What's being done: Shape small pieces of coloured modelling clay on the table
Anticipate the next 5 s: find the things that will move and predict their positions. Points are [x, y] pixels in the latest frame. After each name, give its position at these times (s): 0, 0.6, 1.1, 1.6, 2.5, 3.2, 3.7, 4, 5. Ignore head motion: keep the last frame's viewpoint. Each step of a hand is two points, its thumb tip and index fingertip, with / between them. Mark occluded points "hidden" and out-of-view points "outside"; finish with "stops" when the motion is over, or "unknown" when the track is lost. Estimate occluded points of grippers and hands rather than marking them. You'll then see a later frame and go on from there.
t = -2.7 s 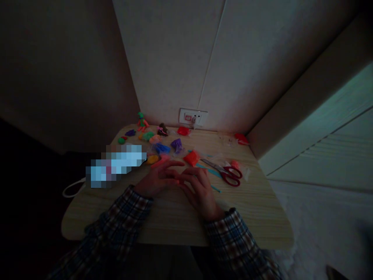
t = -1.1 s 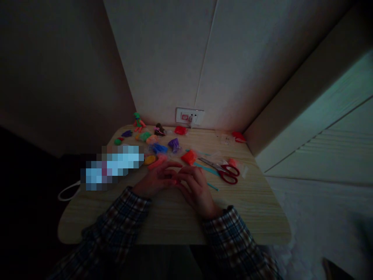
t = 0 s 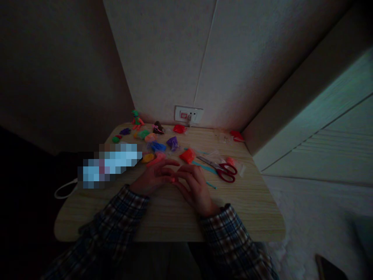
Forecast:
left hand: [174, 180]/[178, 164] [175, 179]/[180, 164] [175, 180]/[180, 164] [177, 178]/[177, 176] [177, 179]/[177, 179] [176, 176]/[175, 176] [176, 176]/[176, 176] [176, 176]/[174, 176] [177, 178]/[173, 179]

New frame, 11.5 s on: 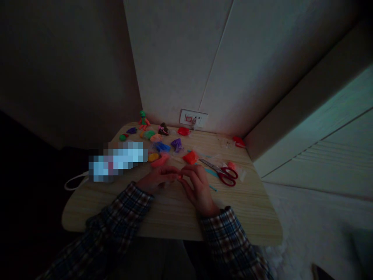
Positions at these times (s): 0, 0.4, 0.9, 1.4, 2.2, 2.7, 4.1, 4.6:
small piece of red clay: [179, 177] [177, 176] [178, 176] [179, 175] [178, 174] [178, 175] [186, 171] [188, 169]
left hand: [181, 176]/[180, 176] [181, 176]/[176, 177] [181, 176]/[174, 178] [180, 174]/[175, 176] [179, 174]/[177, 175] [179, 175]/[174, 176] [179, 169]/[177, 170] [176, 164]/[172, 164]
right hand: [180, 178]/[177, 174] [179, 178]/[177, 174] [179, 178]/[178, 177] [180, 177]/[179, 177] [181, 177]/[179, 173] [180, 178]/[178, 176] [185, 173]/[183, 174] [190, 171]/[185, 171]

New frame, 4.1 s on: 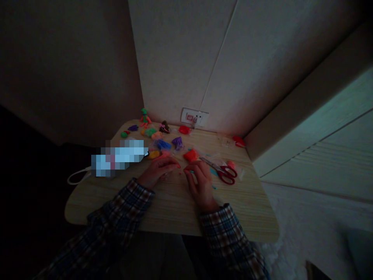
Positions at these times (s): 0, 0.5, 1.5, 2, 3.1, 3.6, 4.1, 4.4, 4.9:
left hand: [179, 167]/[177, 169] [176, 163]/[173, 162] [168, 157]/[166, 154] [164, 155]/[160, 162] unknown
right hand: [185, 171]/[183, 172] [190, 170]/[185, 169] [189, 169]/[184, 168] [192, 168]/[186, 167] [188, 173]/[185, 170] [187, 173]/[184, 169] [187, 172]/[182, 163] [188, 167]/[184, 166] [184, 168]/[184, 171]

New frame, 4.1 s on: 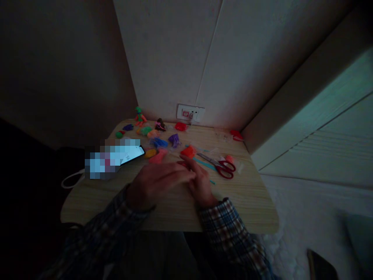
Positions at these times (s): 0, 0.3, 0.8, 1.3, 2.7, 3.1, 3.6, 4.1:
right hand: [184, 169]/[179, 160] [185, 164]/[182, 163] [182, 165]/[182, 168] [181, 165]/[176, 162] [178, 168]/[174, 168] [178, 167]/[177, 169] stops

